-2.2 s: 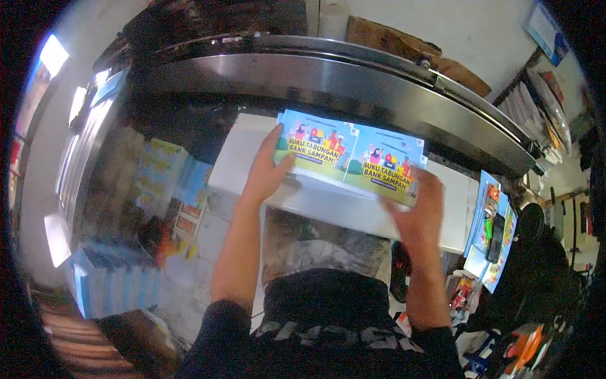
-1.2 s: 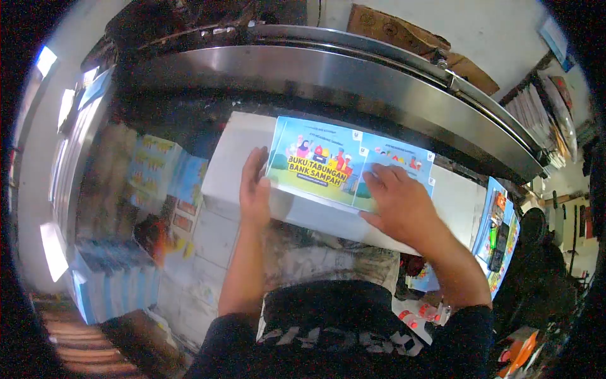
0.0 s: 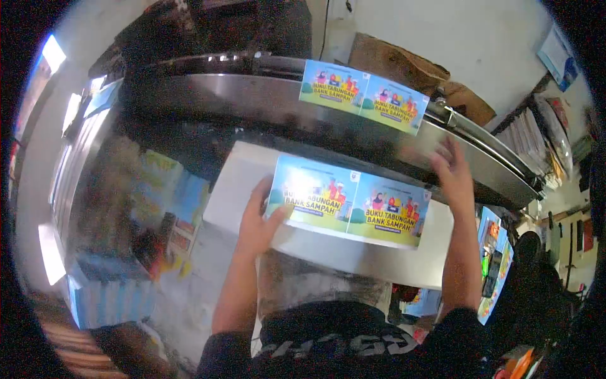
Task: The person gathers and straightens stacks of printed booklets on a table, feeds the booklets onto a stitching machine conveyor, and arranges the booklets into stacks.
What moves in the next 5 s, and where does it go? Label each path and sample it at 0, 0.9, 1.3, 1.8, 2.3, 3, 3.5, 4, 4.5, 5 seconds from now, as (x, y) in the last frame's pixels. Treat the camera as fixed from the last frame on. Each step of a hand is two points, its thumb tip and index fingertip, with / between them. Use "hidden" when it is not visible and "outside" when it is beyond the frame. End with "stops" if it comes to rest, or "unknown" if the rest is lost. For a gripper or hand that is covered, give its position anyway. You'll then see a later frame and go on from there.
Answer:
stack of blue booklets: (348, 202) (251, 180) (263, 183) (342, 233) (413, 253) (406, 237) (419, 236) (415, 238) (398, 237) (386, 250)
left hand: (285, 207)/(269, 176) (193, 186)/(202, 186) (205, 188)/(205, 186) (287, 233)/(262, 187) (376, 255)/(357, 208) (370, 252)/(350, 219) (379, 262)/(361, 212) (372, 263)/(365, 225) (349, 249)/(344, 218) (334, 224)/(334, 212)
right hand: (430, 158)/(434, 144) (298, 175)/(299, 172) (316, 177)/(315, 175) (405, 246)/(411, 224) (462, 265)/(472, 232) (448, 258)/(459, 237) (457, 269)/(483, 229) (429, 277)/(445, 230) (445, 273)/(466, 232) (443, 291)/(477, 260)

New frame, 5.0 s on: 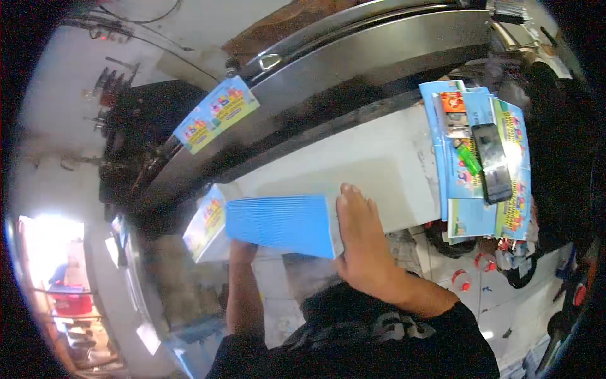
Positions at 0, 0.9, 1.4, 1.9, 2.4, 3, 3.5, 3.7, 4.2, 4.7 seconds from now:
stack of blue booklets: (281, 225) (338, 206) (344, 203) (338, 202) stops
blue printed booklet: hidden hidden (346, 199) (315, 171) (308, 44) (201, 130) stops
blue printed booklet: hidden hidden hidden hidden hidden (200, 260) (250, 188) (220, 3) (148, 188) (148, 188)
left hand: (244, 224)/(246, 213) (285, 222)/(280, 210) (262, 206)/(258, 197) (249, 215)/(262, 199) (262, 215)/(254, 200) stops
right hand: (334, 251)/(343, 196) (387, 195)/(414, 156) (349, 237)/(344, 207) (338, 163)/(325, 153) (356, 65)/(341, 55) (352, 233)/(330, 197) (339, 86)/(331, 74) outside (363, 212)/(337, 182) (360, 221)/(332, 182)

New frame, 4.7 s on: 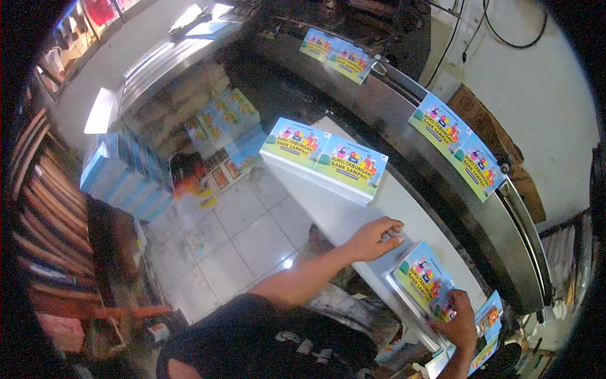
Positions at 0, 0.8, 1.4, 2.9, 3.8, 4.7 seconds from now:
blue printed booklet: (429, 283) (520, 236) (520, 236) (520, 236) hidden hidden
blue printed booklet: hidden (429, 290) (437, 284) (349, 51) stops
blue printed booklet: hidden hidden hidden (563, 214) (476, 146) (476, 146)
blue printed booklet: hidden hidden hidden (432, 293) (437, 285) (340, 54)
right hand: (434, 325)/(453, 293) (460, 306)/(473, 284) (448, 317)/(459, 294) (554, 259)/(560, 246) (446, 316)/(454, 296) (431, 320)/(451, 294)

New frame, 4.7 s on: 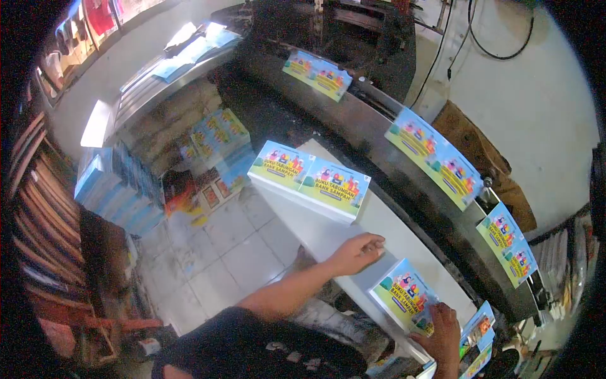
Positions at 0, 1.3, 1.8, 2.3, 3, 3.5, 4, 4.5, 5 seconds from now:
blue printed booklet: (414, 301) (439, 163) (439, 163) (439, 163) (439, 163) (439, 163) (439, 163) hidden hidden
blue printed booklet: hidden (412, 301) (473, 270) (506, 243) (323, 79) stops
blue printed booklet: hidden hidden (415, 306) (415, 306) (416, 300) (518, 229) (440, 165) stops
blue printed booklet: hidden hidden hidden hidden hidden (413, 304) (410, 300) (470, 269) (505, 245)
right hand: (418, 333)/(437, 307) (414, 334)/(433, 307) (511, 281)/(514, 270) (498, 281)/(501, 269) (441, 321)/(449, 303) (521, 263)/(523, 249) (409, 337)/(430, 307) (511, 281)/(513, 275) (489, 287)/(496, 276)

